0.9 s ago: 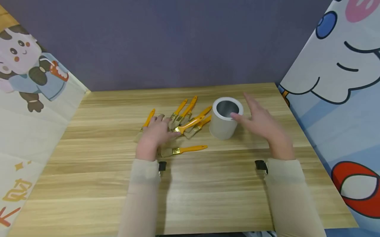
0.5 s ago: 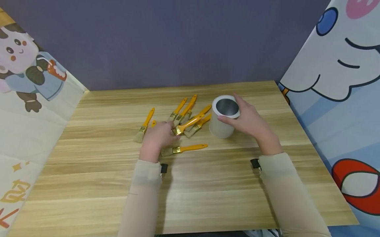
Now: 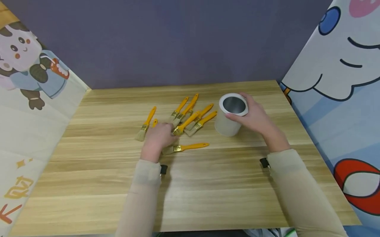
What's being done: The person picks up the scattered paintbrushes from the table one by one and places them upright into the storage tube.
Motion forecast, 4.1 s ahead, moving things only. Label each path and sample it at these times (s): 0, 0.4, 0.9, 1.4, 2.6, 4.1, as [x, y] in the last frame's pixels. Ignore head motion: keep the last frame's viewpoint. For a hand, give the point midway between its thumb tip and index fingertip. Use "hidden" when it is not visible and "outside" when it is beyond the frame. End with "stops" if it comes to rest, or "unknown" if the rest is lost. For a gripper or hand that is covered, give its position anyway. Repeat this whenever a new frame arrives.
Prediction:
yellow-handled paintbrush: [183, 126] [178, 122] [174, 117] [178, 112] [177, 115] [176, 116]
left hand: [177, 136] [170, 128] [168, 116] [172, 110] [176, 112] [172, 115]

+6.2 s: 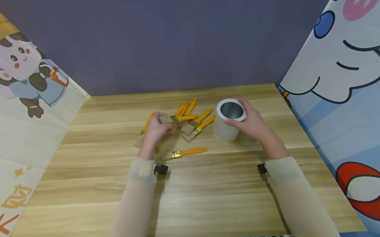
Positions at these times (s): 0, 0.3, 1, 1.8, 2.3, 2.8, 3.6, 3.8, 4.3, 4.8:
yellow-handled paintbrush: [179, 118] [178, 117] [173, 117] [173, 121] [172, 119] [193, 100] [228, 104] [226, 106] [226, 109] [236, 111]
left hand: [172, 120] [173, 117] [170, 113] [169, 121] [169, 118] [189, 98] [232, 99] [231, 103] [222, 102] [204, 105]

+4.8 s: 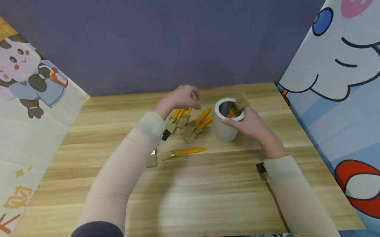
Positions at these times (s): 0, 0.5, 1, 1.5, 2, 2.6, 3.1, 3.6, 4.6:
yellow-handled paintbrush: [197, 122] [197, 122] [197, 122] [196, 121] [195, 123] [194, 114] [190, 115] [187, 114] [187, 118]
left hand: [202, 104] [188, 113] [195, 129] [191, 127] [193, 131] [189, 116] [188, 116] [187, 117] [183, 121]

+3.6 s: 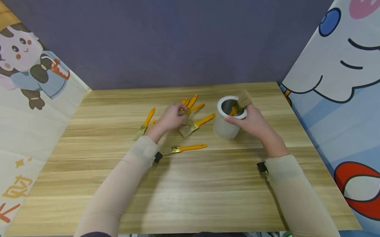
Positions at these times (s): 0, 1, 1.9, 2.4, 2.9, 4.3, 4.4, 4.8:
yellow-handled paintbrush: [189, 111] [190, 115] [191, 116] [185, 110] [187, 116] [207, 89] [210, 86] [220, 89]
left hand: [189, 114] [185, 117] [188, 118] [184, 110] [184, 114] [206, 84] [209, 81] [221, 84]

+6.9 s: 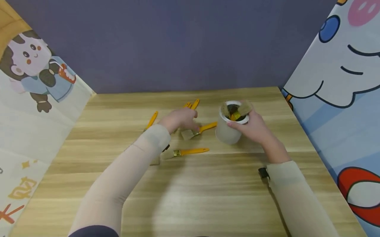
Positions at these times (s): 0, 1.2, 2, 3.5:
yellow-handled paintbrush: [200, 130] [200, 127] [199, 127] [230, 94]
left hand: [200, 124] [204, 126] [196, 130] [233, 85]

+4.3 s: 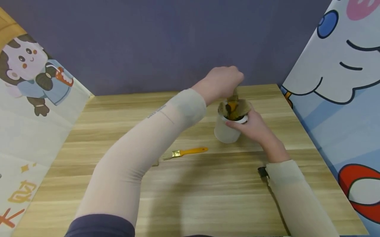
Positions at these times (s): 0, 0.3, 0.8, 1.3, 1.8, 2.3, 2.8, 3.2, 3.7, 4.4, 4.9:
yellow-handled paintbrush: [227, 115] [228, 116] [229, 116] [229, 116] [229, 117] [229, 117] [228, 122] stops
yellow-handled paintbrush: [233, 104] [234, 112] [233, 113] [234, 113] [234, 114] [233, 115] [233, 119] stops
narrow yellow-handled paintbrush: [184, 152] [184, 152] [184, 152] [184, 152] [184, 152] [185, 152] [184, 152] [184, 153] [185, 151] [185, 151] [182, 137]
left hand: [237, 86] [235, 87] [217, 106] [190, 140] [180, 152] [178, 155] [175, 155] [176, 153] [178, 156] [182, 153] [178, 136]

